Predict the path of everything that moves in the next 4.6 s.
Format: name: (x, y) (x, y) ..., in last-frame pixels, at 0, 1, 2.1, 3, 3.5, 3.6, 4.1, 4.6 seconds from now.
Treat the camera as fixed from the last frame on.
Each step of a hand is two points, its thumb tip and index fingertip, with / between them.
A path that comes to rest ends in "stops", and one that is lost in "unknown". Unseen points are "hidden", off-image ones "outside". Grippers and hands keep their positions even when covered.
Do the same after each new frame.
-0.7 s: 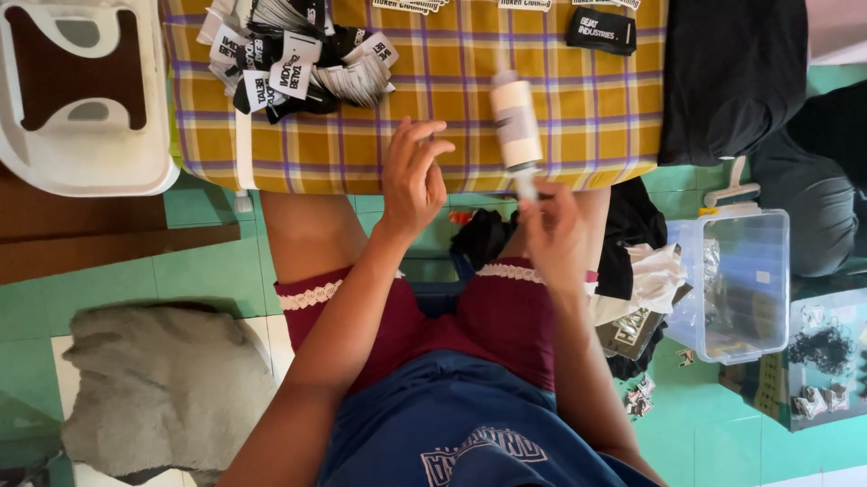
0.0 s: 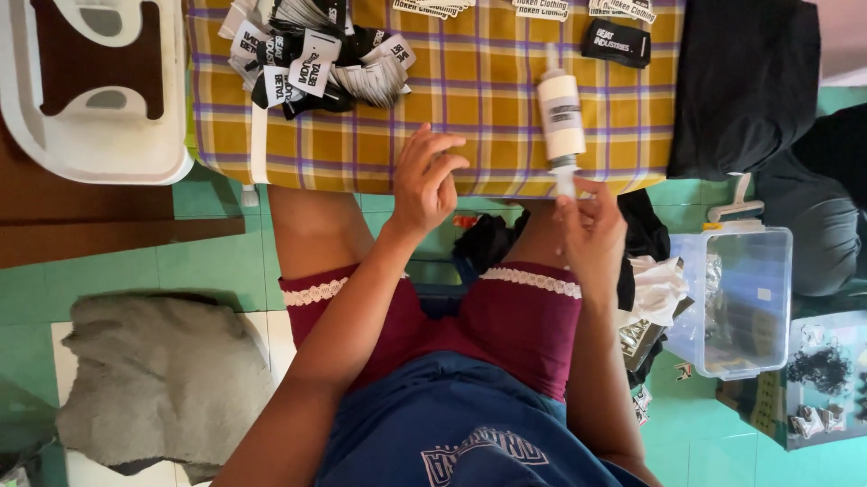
syringe roller with cream tape tube: (561, 119) (485, 130) (462, 138) (467, 149) (469, 148) (465, 150) (477, 143) (537, 160)
black Beat Industries label with white back: (564, 114) hidden (463, 131) (473, 134) (502, 111) stops
left hand: (436, 160)/(465, 168) (435, 153)/(458, 174) (464, 145)/(446, 123) (470, 116)/(469, 116) (509, 81)/(505, 91) (507, 77)/(505, 88) (516, 2)/outside (536, 152)/(517, 86)
right hand: (565, 198)/(567, 182) (508, 211)/(512, 195) (486, 215)/(487, 198) (489, 209)/(490, 198) (490, 211)/(492, 196) (487, 215)/(492, 198) (519, 243)/(521, 217) (528, 226)/(553, 201)

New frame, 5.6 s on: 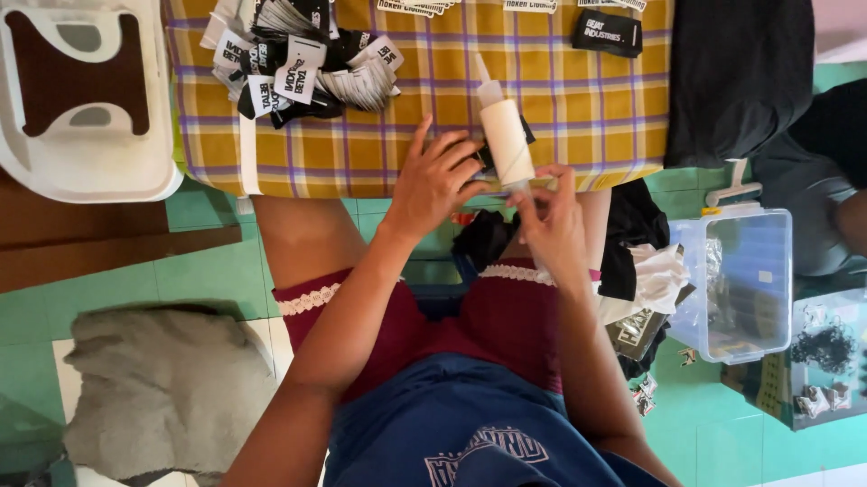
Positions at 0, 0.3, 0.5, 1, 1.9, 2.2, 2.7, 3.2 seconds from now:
syringe roller with cream tape tube: (507, 143) (545, 130) (508, 145) (564, 132) (540, 135) (506, 137) stops
left hand: (493, 183)/(474, 170) (494, 178)/(477, 167) (493, 179)/(476, 168) (496, 175)/(480, 165) (491, 149)/(487, 116) (484, 162)/(479, 123) stops
right hand: (518, 195)/(535, 173) (550, 181)/(579, 156) (522, 194)/(546, 166) (561, 188)/(588, 168) (536, 191)/(571, 162) (512, 190)/(533, 184) (508, 186)/(529, 183) (515, 188)/(538, 182)

